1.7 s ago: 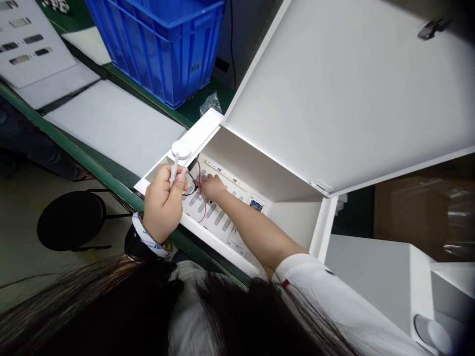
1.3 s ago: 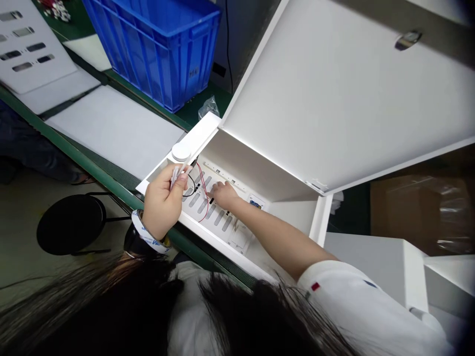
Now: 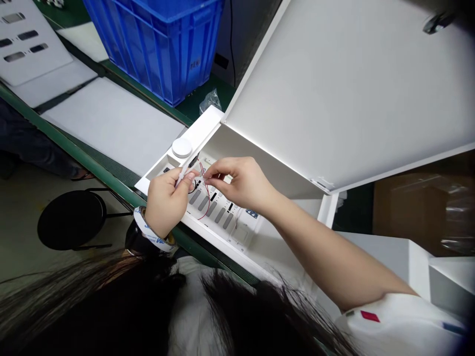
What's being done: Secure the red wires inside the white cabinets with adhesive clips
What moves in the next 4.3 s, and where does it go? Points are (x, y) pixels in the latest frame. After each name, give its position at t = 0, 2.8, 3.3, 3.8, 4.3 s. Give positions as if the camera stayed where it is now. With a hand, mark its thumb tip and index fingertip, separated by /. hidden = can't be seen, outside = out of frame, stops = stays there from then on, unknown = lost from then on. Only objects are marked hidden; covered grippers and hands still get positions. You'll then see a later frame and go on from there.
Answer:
bunch of white adhesive strips: (182, 175) (179, 166) (179, 166) (180, 166) (181, 171)
small white adhesive strip: (200, 178) (204, 188) (203, 190) (202, 185) (205, 190)
left hand: (194, 173)/(197, 182) (187, 167)/(192, 160) (188, 167)/(192, 160) (188, 167)/(193, 160) (191, 170)/(196, 162)
right hand: (206, 181)/(202, 183) (201, 190)/(207, 194) (205, 192)/(207, 197) (201, 187)/(197, 185) (208, 194)/(207, 195)

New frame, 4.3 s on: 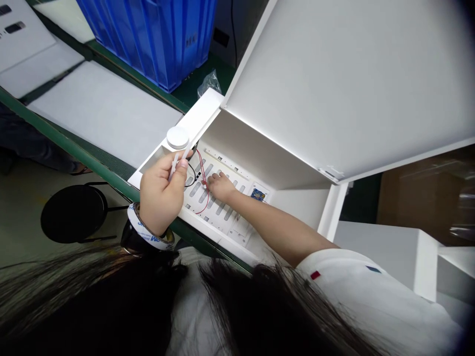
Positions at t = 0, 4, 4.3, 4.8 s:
right hand: (208, 186)/(207, 187) (224, 191)/(225, 192) (224, 198)/(224, 199) (226, 193)/(217, 188)

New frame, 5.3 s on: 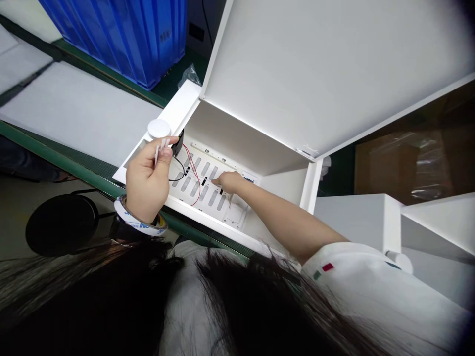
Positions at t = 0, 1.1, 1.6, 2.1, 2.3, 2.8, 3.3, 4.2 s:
bunch of white adhesive strips: (159, 152) (172, 158) (166, 156) (160, 152) stops
small white adhesive strip: hidden (191, 159) (200, 167) (203, 181) stops
left hand: (171, 149)/(177, 140) (189, 158)/(182, 168) (186, 157)/(185, 150) unknown
right hand: (225, 187)/(214, 182) (193, 159)/(192, 154) (204, 165)/(203, 163) (210, 185)/(203, 183) (208, 184)/(204, 185) (205, 182)/(205, 184) (203, 183)/(212, 184) (207, 183)/(205, 183)

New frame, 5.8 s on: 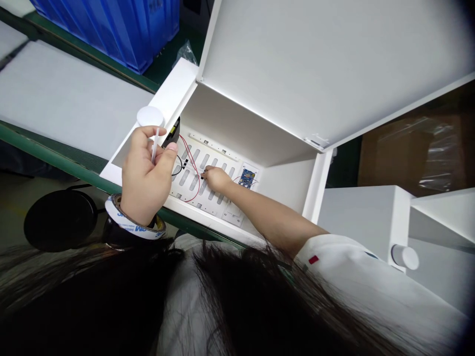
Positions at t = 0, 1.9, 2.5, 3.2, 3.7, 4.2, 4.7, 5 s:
bunch of white adhesive strips: (155, 143) (156, 144) (155, 145) (165, 138) (179, 159) (179, 162) (169, 142) (169, 142)
small white adhesive strip: hidden hidden hidden hidden (189, 156) (201, 173) (222, 178) (221, 180)
left hand: (174, 147)/(167, 136) (174, 149)/(168, 138) (173, 149)/(168, 138) (169, 147)/(179, 135) (189, 160)/(186, 162) (200, 167)/(191, 153) (169, 146)/(173, 144) (171, 147)/(172, 145)

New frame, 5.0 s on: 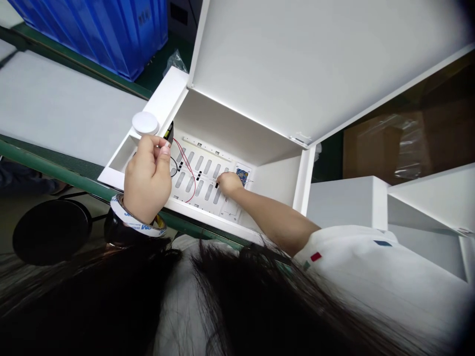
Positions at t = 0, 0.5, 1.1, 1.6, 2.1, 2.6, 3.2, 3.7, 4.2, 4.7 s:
right hand: (222, 184)/(219, 184) (223, 185)/(220, 185) (223, 183)/(218, 182) (222, 185)/(218, 183) (222, 182)/(216, 183) (221, 182)/(215, 181) (220, 182)/(215, 181) (223, 180)/(220, 177) (215, 182)/(225, 176) (224, 185)/(229, 174)

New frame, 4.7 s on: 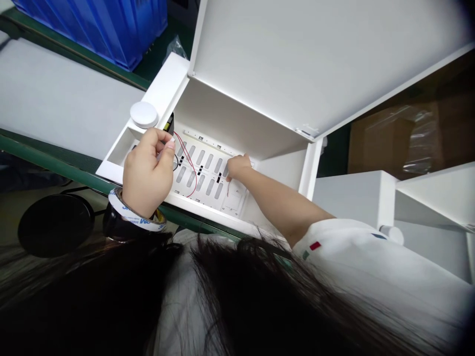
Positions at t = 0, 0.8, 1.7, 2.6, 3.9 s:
bunch of white adhesive strips: (171, 140) (185, 158) hidden hidden hidden
left hand: (172, 145)/(174, 142) (183, 159)/(189, 148) (185, 153)/(178, 133) (182, 151)/(178, 136) (182, 150)/(177, 137)
right hand: (225, 179)/(231, 169) (197, 146)/(198, 148) (224, 178)/(219, 176) unknown

